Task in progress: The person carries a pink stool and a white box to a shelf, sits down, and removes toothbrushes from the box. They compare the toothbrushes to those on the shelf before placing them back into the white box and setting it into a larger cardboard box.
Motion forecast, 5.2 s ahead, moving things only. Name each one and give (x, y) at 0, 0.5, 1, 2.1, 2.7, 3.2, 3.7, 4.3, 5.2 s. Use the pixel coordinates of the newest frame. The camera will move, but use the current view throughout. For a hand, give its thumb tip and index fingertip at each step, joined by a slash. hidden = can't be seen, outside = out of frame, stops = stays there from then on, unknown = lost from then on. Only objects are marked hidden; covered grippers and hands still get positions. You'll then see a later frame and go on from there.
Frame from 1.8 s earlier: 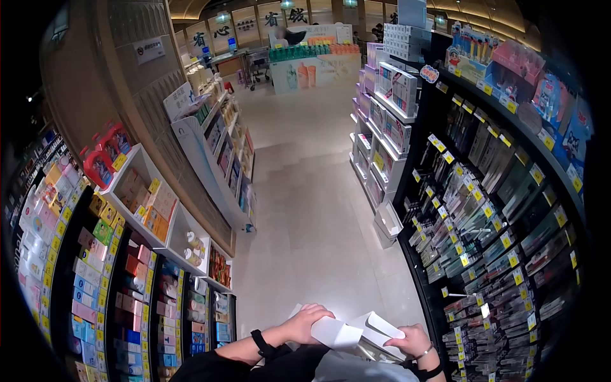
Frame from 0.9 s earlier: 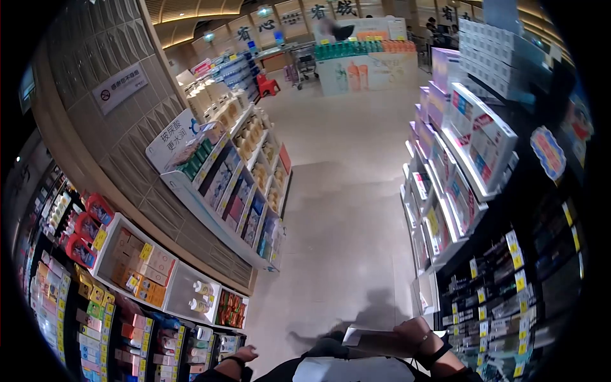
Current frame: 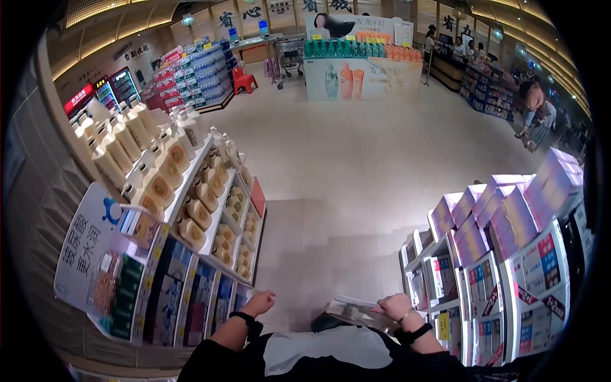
white cardboard box: (358, 313) (299, 194) (311, 132) (263, 83) (253, 81) (257, 78) (258, 73) (256, 68) (266, 63)
left hand: (274, 302)/(275, 297) (237, 273)/(235, 275) (274, 143)/(275, 143) (238, 109)/(238, 110) (230, 115)/(229, 118) (223, 86)/(223, 87) (228, 83)/(228, 85) (232, 72)/(232, 73) (240, 70)/(240, 71)
right hand: (372, 311)/(384, 308) (309, 188)/(317, 188) (316, 130)/(324, 132) (266, 81)/(271, 81) (256, 79)/(257, 79) (258, 77)/(261, 77) (258, 72)/(261, 73) (257, 67)/(259, 68) (265, 61)/(267, 63)

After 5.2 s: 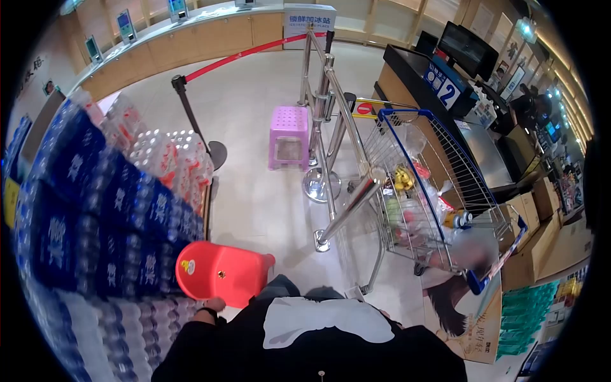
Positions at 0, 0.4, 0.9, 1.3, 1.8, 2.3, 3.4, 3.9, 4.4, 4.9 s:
white cardboard box: (355, 294) (339, 269) (318, 237) (303, 211) (285, 209) (275, 207) (284, 325) outside outside outside
pink plastic stool: (289, 136) (289, 136) (289, 136) (288, 134) (286, 140) (276, 147) hidden (307, 212) (346, 273) (411, 353)
left hand: (222, 305)/(221, 306) (266, 180)/(266, 178) (283, 125)/(285, 123) (291, 119)/(291, 118) (290, 124)/(288, 124) (280, 122)/(279, 124) (347, 222)/(348, 221) (377, 265)/(374, 261) (406, 315)/(400, 308) (436, 380)/(432, 374)
right hand: (366, 313)/(371, 315) (362, 277)/(364, 281) (338, 235)/(341, 241) (295, 207)/(297, 215) (276, 205)/(277, 215) (260, 204)/(255, 211) (278, 326)/(272, 326) outside outside outside

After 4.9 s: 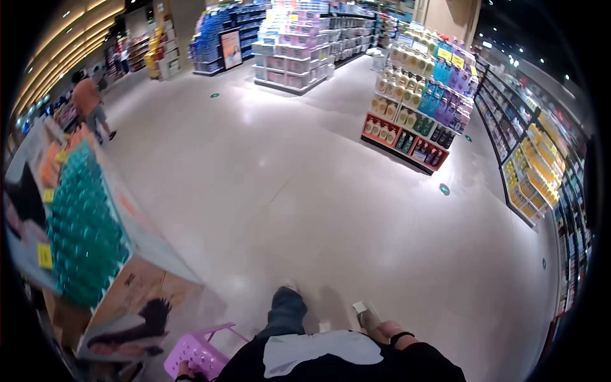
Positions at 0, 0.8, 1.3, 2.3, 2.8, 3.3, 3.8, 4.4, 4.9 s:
white cardboard box: (369, 321) (383, 188) (365, 112) hidden hidden hidden hidden (385, 54) (368, 44)
pink plastic stool: (202, 353) (272, 137) (291, 97) (330, 51) (350, 48) (355, 39) (357, 42) (357, 37) (356, 48)
left hand: (188, 352)/(190, 354) (261, 130)/(260, 133) (283, 96)/(284, 97) (326, 48)/(326, 48) (345, 44)/(345, 45) (351, 37)/(351, 37) (355, 40)/(355, 40) (356, 37)/(356, 37) (359, 46)/(359, 47)
right hand: (376, 328)/(381, 328) (385, 190)/(391, 198) (370, 116)/(374, 121) (360, 76)/(363, 80) (373, 70)/(375, 73) (378, 60)/(379, 62) (382, 61)/(383, 63) (386, 53)/(387, 55) (370, 43)/(371, 44)

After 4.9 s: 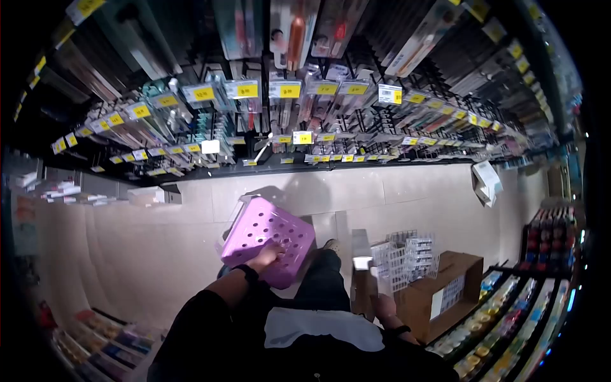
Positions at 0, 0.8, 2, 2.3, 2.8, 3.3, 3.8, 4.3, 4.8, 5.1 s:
white cardboard box: (366, 277) (360, 285) (341, 217) (313, 252) (296, 307) (306, 314) (281, 282) (268, 280) (281, 287) (294, 288)
pink plastic stool: (268, 240) (282, 260) (292, 270) (292, 270) hidden hidden hidden hidden hidden hidden
toothbrush in green and white pack: hidden hidden hidden hidden hidden hidden (331, 283) (314, 265) (340, 267) (337, 296)
left hand: (284, 250)/(284, 250) (295, 285)/(292, 277) (289, 250)/(280, 227) (278, 264)/(259, 233) (270, 322)/(246, 302) (280, 330)/(256, 313) (266, 313)/(245, 297) (254, 320)/(238, 303) (264, 318)/(251, 302) (276, 317)/(262, 300)
right hand: (372, 297)/(376, 298) (364, 282)/(369, 284) (364, 228)/(372, 228) (334, 254)/(344, 240) (329, 299)/(323, 299) (331, 313)/(329, 308) (374, 273)/(367, 257) (375, 258)/(369, 250) (403, 256)/(396, 244) (299, 318)/(291, 302)

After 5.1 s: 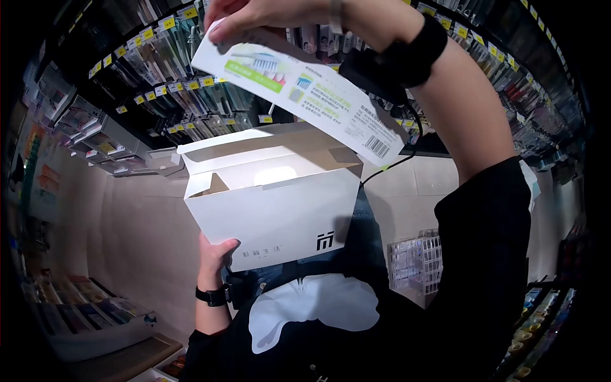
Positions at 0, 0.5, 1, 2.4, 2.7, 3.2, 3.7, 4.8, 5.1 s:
white cardboard box: (274, 202) (275, 215) (272, 216) (266, 203) (260, 203) (258, 193) (207, 203) (165, 253) (176, 229)
toothbrush in green and white pack: (301, 93) (266, 140) (262, 139) (344, 117) (327, 214) (282, 244) (280, 203) (205, 177) (204, 154)
left hand: (236, 240)/(228, 218) (235, 245)/(226, 222) (235, 247)/(227, 225) (236, 241)/(224, 219) (235, 233)/(225, 218) (236, 224)/(226, 214) (207, 243)/(190, 235) (175, 285)/(164, 289) (175, 259)/(167, 261)
right hand: (208, 41)/(212, 36) (148, 124)/(153, 107) (156, 115)/(163, 104) (394, 33)/(325, 11) (338, 159)/(301, 155) (295, 269)/(271, 254) (283, 222)/(269, 198) (209, 188)/(201, 189) (206, 164)/(200, 164)

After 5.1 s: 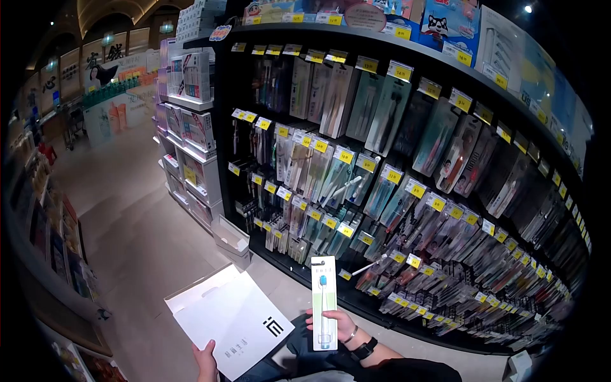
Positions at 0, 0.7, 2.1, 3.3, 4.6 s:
white cardboard box: (231, 322) (250, 302) (241, 279) (259, 308) (285, 318)
toothbrush in green and white pack: (324, 303) (320, 274) (293, 268) (328, 286) (296, 334)
left hand: (213, 343)/(200, 336) (229, 317)/(220, 312) (225, 297)/(225, 291) (238, 339)/(226, 322) (261, 362)/(252, 348)
right hand: (324, 313)/(311, 305) (319, 283)/(309, 278) (292, 276)/(283, 275) (321, 302)/(317, 286) (309, 334)/(312, 324)

